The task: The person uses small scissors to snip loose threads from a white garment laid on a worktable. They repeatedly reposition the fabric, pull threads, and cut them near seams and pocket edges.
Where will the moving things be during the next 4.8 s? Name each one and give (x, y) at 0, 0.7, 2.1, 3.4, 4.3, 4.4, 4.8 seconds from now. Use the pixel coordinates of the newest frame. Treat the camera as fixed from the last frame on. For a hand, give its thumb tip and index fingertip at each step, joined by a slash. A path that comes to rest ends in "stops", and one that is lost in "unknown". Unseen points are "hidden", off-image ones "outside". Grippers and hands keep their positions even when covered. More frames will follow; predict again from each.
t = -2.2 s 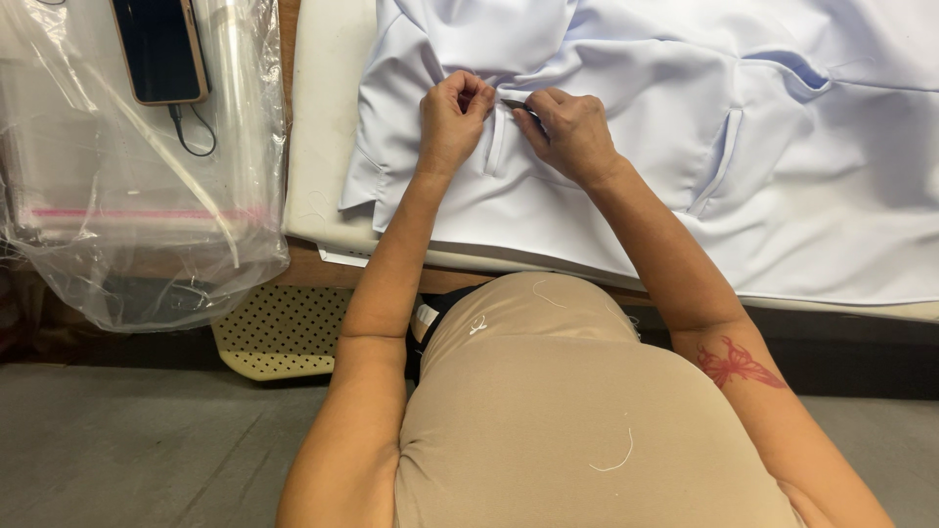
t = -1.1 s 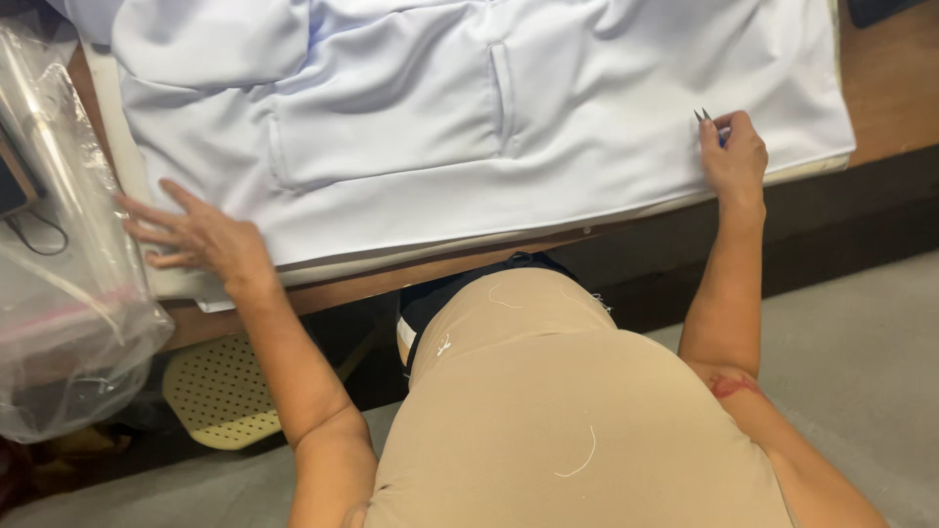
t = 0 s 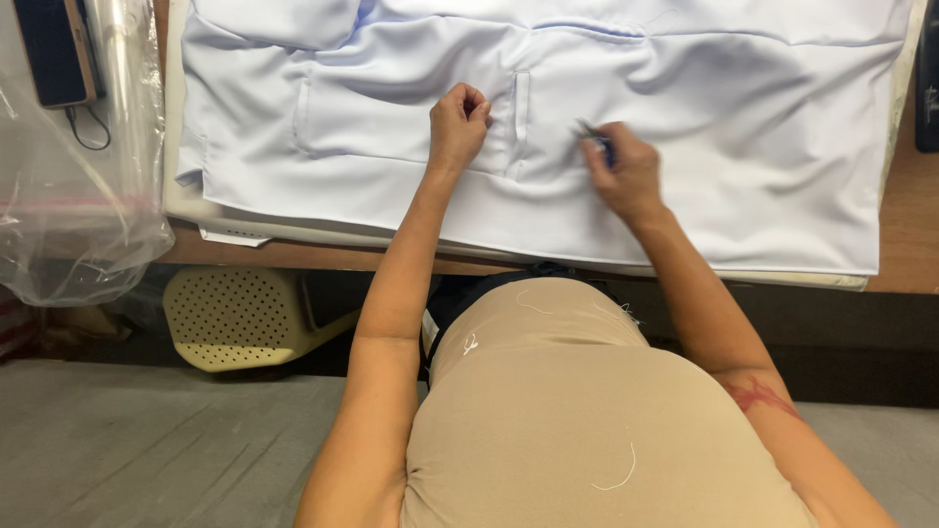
white garment with pockets: (522, 65) (522, 65) (522, 65) (549, 78) (517, 84) (517, 84) (505, 90)
small blue thread scissors: (599, 141) (555, 129) (646, 135) (758, 132) (679, 74) (707, 54) (705, 64)
left hand: (485, 103)/(483, 108) (517, 130)/(511, 129) (509, 167)/(505, 123) (629, 60)/(625, 62) (623, 31)/(619, 37) (621, 21)/(619, 22) (625, 69)/(634, 59)
right hand: (586, 138)/(597, 136) (543, 130)/(551, 128) (638, 133)/(646, 135) (747, 122)/(754, 122) (669, 62)/(681, 66) (693, 50)/(705, 53) (700, 60)/(700, 64)

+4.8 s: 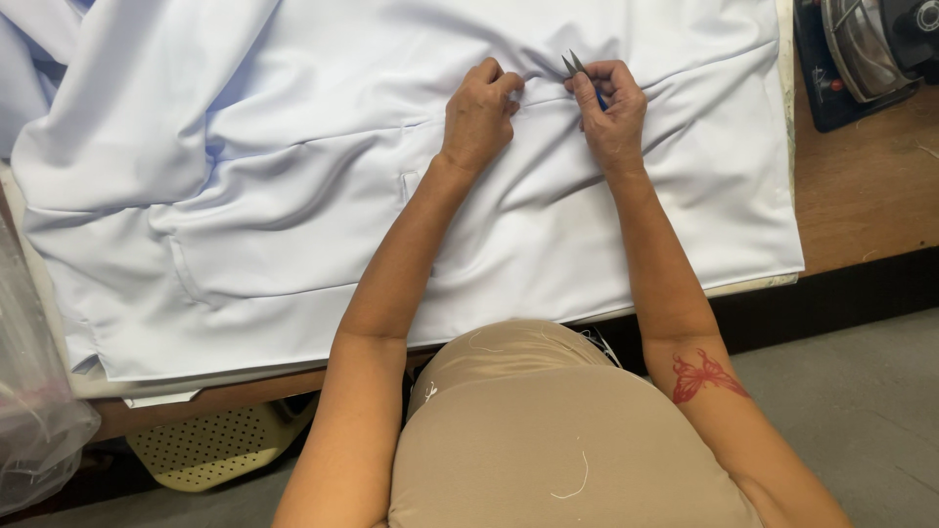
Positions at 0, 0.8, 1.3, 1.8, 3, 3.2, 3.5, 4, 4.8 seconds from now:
white garment with pockets: (402, 153) (407, 150) (409, 150) (394, 158) (451, 100) (438, 100) (419, 126) (259, 178) (251, 177)
small blue thread scissors: (585, 79) (555, 108) (556, 108) (638, 171) (819, 247) (841, 248) (756, 199) (653, 161) (622, 209)
left hand: (512, 102)/(516, 92) (510, 90)/(509, 95) (515, 89)/(511, 94) (509, 105)/(512, 103) (218, 250)/(191, 233) (316, 242)/(283, 211) (359, 217)/(312, 175) (578, 224)/(590, 210) (578, 183)/(574, 185)
right hand: (579, 78)/(582, 80) (540, 110)/(551, 107) (541, 105)/(550, 108) (624, 169)/(633, 164) (812, 244)/(824, 250) (835, 242)/(844, 249) (738, 194)/(742, 180) (655, 154)/(646, 155) (604, 213)/(626, 207)

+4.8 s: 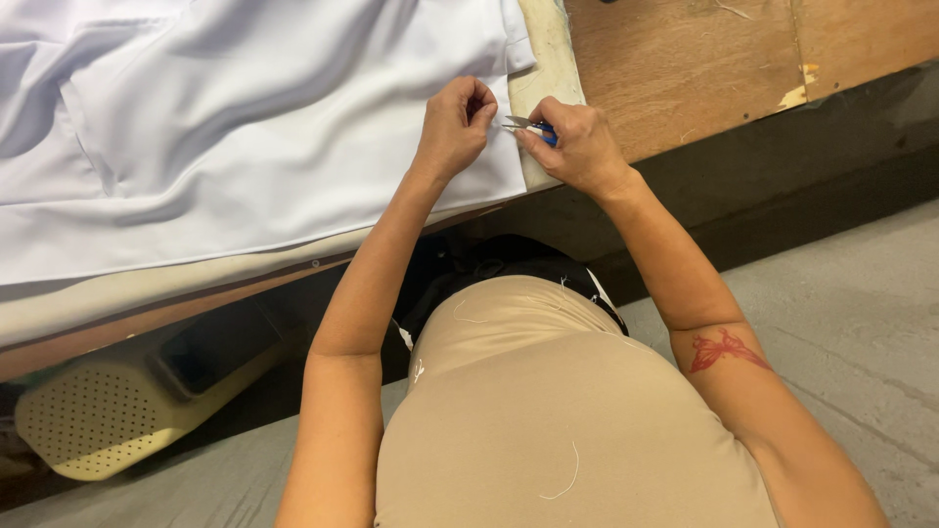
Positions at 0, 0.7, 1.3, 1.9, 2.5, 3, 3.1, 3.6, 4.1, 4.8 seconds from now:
white garment with pockets: (103, 81) (74, 84) (108, 116) (115, 130) (124, 174) (157, 96) (161, 88) (293, 100) (295, 138) (160, 236)
small blue thread scissors: (534, 128) (553, 110) (551, 139) (512, 79) (517, 88) (633, 113) (646, 108) (595, 140) (547, 172) outside
left hand: (491, 105)/(487, 107) (487, 237)/(494, 237) (313, 226)/(321, 198) (393, 152)/(397, 142) (397, 293)/(404, 278) (53, 322)/(29, 325) outside outside outside outside
right hand: (517, 132)/(539, 126) (533, 101)/(546, 101) (531, 141)/(525, 140) (493, 92)/(497, 95) (497, 93)/(507, 101) (595, 144)/(594, 145) (602, 133)/(614, 122) unknown

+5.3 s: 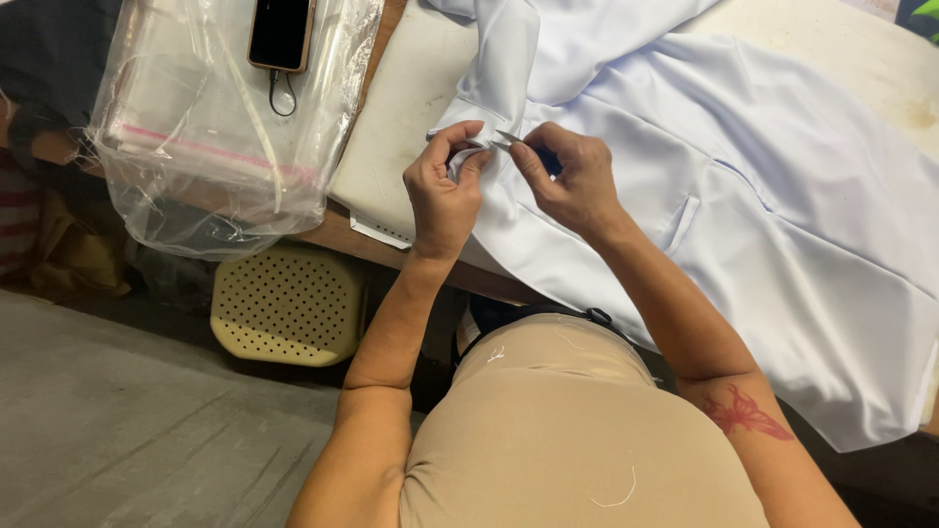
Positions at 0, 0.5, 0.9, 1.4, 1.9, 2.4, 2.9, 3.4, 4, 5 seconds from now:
white garment with pockets: (701, 188) (697, 186) (703, 187) (687, 179) (622, 168) (648, 173) stops
small blue thread scissors: (531, 151) (522, 153) (750, 165) (883, 345) (732, 250) (658, 208) (667, 212) (658, 214) (649, 218) (644, 220)
left hand: (485, 150)/(478, 128) (486, 150)/(477, 126) (435, 139)/(428, 116) (466, 81)/(465, 74) (381, 142)/(346, 131) (626, 227)/(616, 196) (614, 212)/(615, 199) (615, 209)/(618, 203) stops
right hand: (518, 143)/(528, 152) (500, 148)/(520, 154) (732, 146)/(738, 163) (875, 346)/(908, 360) (723, 245)/(733, 240) (648, 208)/(661, 209) (650, 207)/(652, 211) (649, 214)/(653, 202) (637, 213)/(648, 218) (632, 213)/(641, 222)

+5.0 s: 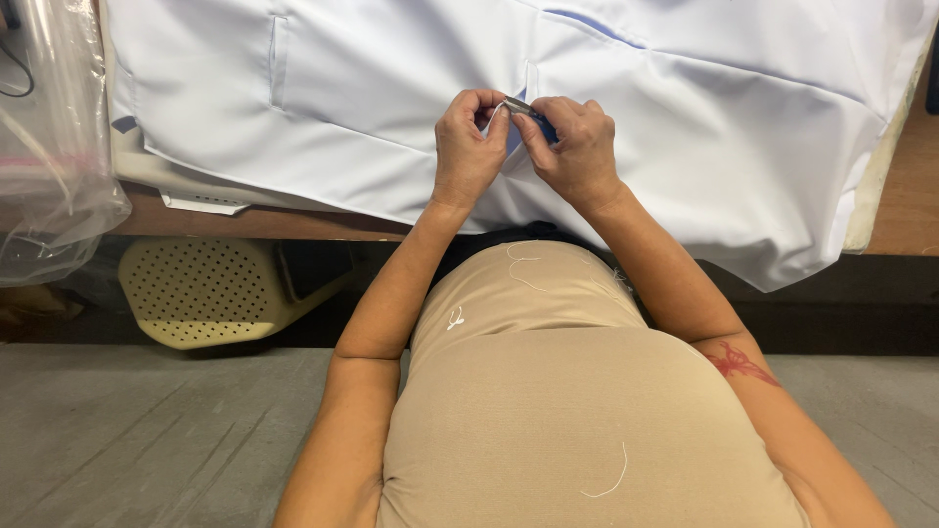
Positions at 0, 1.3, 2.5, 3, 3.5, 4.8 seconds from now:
white garment with pockets: (531, 59) (482, 101) (540, 120) (468, 119) (441, 200) (526, 139)
small blue thread scissors: (533, 117) (831, 233) (868, 168) hidden hidden (725, 115)
left hand: (506, 108)/(505, 102) (197, 229)/(150, 210) unknown
right hand: (516, 113)/(531, 120) (822, 225)/(849, 218) (841, 169)/(871, 167) unknown

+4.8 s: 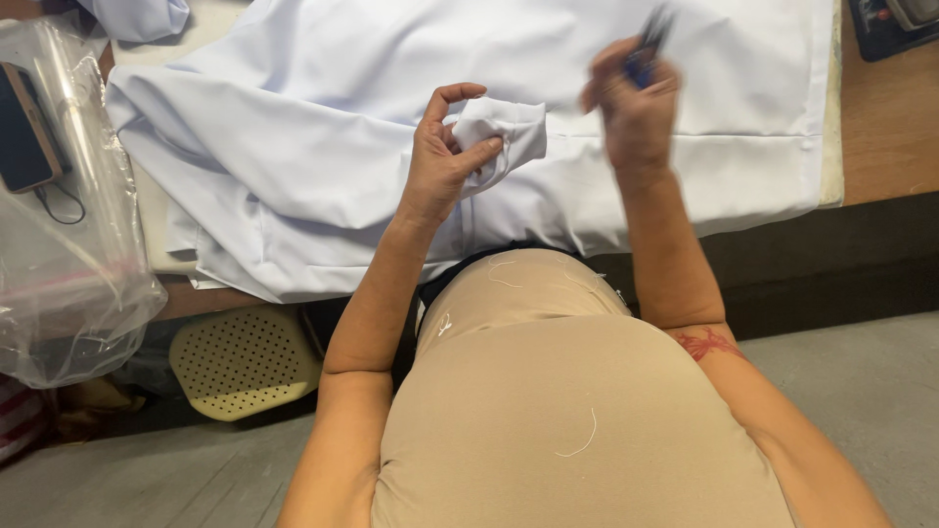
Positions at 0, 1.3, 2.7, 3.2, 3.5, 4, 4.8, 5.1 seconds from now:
white garment with pockets: (477, 125) (487, 117) (488, 120) (538, 133) (544, 132) (538, 138) (549, 137) (535, 125)
small blue thread scissors: (646, 53) (543, 112) (549, 133) (607, 142) (588, 143) (559, 144) (651, 103) (608, 118)
left hand: (501, 144)/(483, 94) (492, 126)/(498, 94) (477, 147)/(481, 141) (537, 181)/(540, 176) (522, 174)/(536, 162) (530, 179)/(532, 165) (540, 147)/(534, 104) (541, 132)/(522, 79)
right hand: (604, 64)/(605, 71) (514, 125)/(509, 133) (515, 137)/(514, 146) (580, 145)/(578, 152) (527, 179)/(529, 154) (521, 166)/(518, 166) (605, 100)/(603, 90) (553, 137)/(562, 107)

